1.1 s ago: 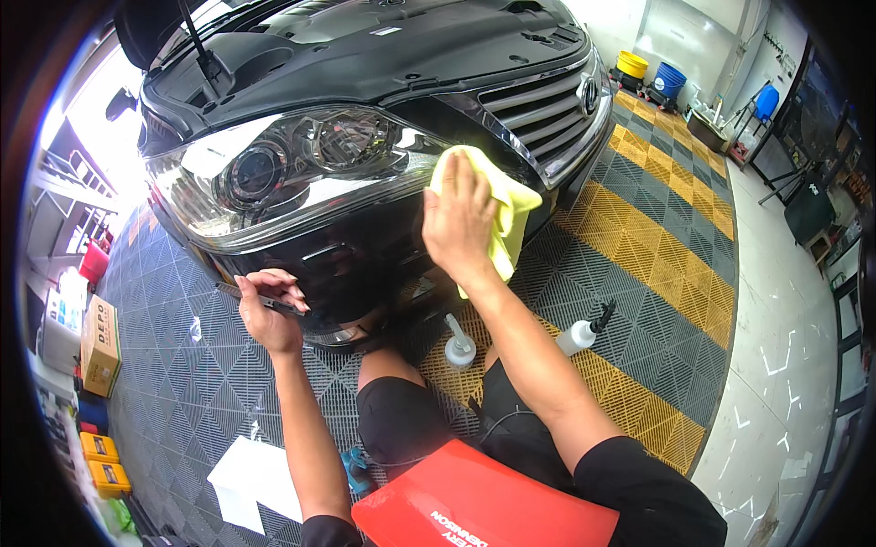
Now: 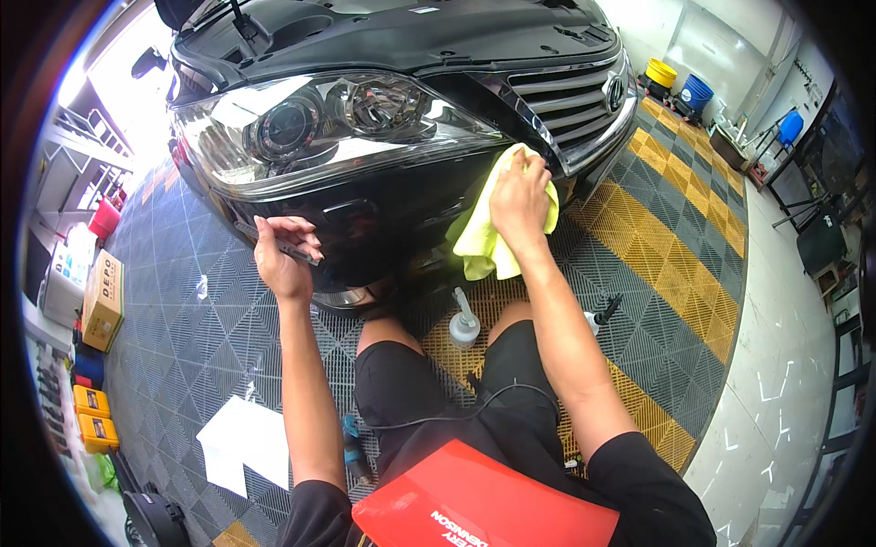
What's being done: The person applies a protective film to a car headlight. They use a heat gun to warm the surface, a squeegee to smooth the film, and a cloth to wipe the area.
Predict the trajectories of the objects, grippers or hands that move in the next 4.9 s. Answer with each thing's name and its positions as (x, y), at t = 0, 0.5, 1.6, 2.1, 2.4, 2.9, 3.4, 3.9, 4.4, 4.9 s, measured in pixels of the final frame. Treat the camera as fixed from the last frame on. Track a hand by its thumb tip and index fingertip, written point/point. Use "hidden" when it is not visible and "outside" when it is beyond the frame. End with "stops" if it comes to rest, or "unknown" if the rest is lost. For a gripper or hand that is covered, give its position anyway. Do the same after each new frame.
yellow microfiber cloth: (495, 219) (517, 195) (529, 341) stops
slim utility knife: (290, 250) (289, 250) (294, 251) (295, 320) (396, 351) (332, 373) (322, 502) (292, 516) (332, 448) (421, 360)
teal Makita heat gun: (353, 443) (353, 443) (353, 443) (353, 443) (353, 443) (353, 443) (345, 447) (311, 414) (226, 333) (606, 225)
left hand: (255, 221)/(293, 227) (255, 221)/(294, 228) (256, 221)/(298, 228) (278, 297)/(320, 309) (379, 328)/(416, 326) (333, 366)/(338, 375) (324, 496)/(329, 504) (285, 509)/(297, 512) (331, 441)/(341, 448) (428, 365)/(426, 368)
right hand: (504, 174)/(525, 153) (474, 170)/(476, 138) (512, 378)/(508, 316) (455, 364)/(452, 320) (431, 384)/(421, 350) (408, 423)/(399, 411) (369, 452)/(374, 444) (338, 427)/(341, 398) (253, 383)/(239, 365) (624, 332)/(602, 258)

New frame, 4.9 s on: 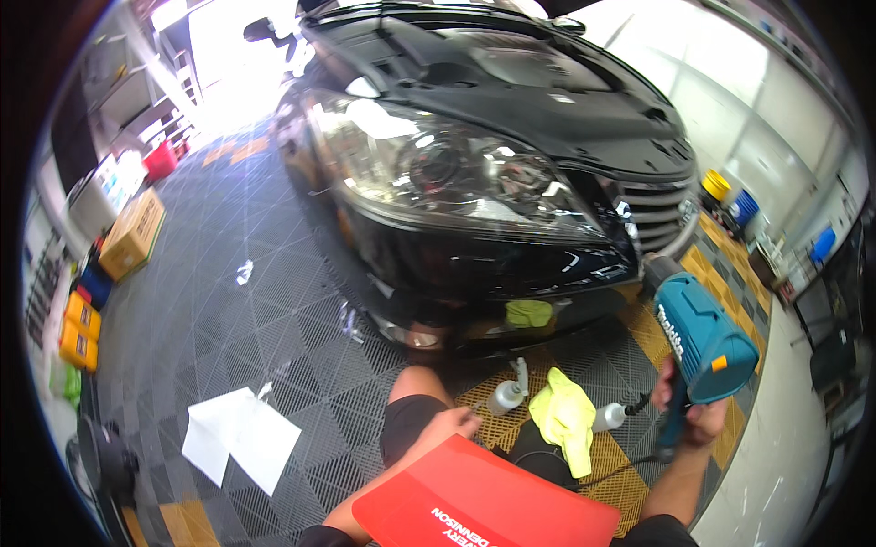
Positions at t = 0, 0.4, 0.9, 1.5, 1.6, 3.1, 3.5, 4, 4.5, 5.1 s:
yellow microfiber cloth: (564, 417) (564, 417) (564, 417) (564, 417) (564, 417) (523, 427) (387, 281) (446, 197) (414, 135) (421, 205)
slim utility knife: (469, 414) (532, 425) (577, 314) (614, 152) stops
teal Makita heat gun: (698, 332) (795, 423) (698, 443) (712, 380) (717, 382) (684, 174) (652, 128) (670, 137) (676, 166) (630, 90)
left hand: (478, 420)/(472, 423) (536, 433)/(535, 432) (627, 151)/(628, 135) (627, 188)/(618, 181) (611, 292)/(601, 292) (460, 432)/(472, 449) (330, 244)/(342, 267) (515, 237)/(519, 232) (433, 154)/(443, 141) (459, 209)/(453, 193)
right hand: (688, 411)/(674, 355) (765, 490)/(788, 451) (675, 497)/(687, 467) (708, 444)/(677, 429) (717, 443)/(686, 426) (698, 236)/(670, 263) (664, 181)/(644, 208) (677, 171)/(653, 208) (674, 209)/(648, 230) (657, 138)/(636, 185)

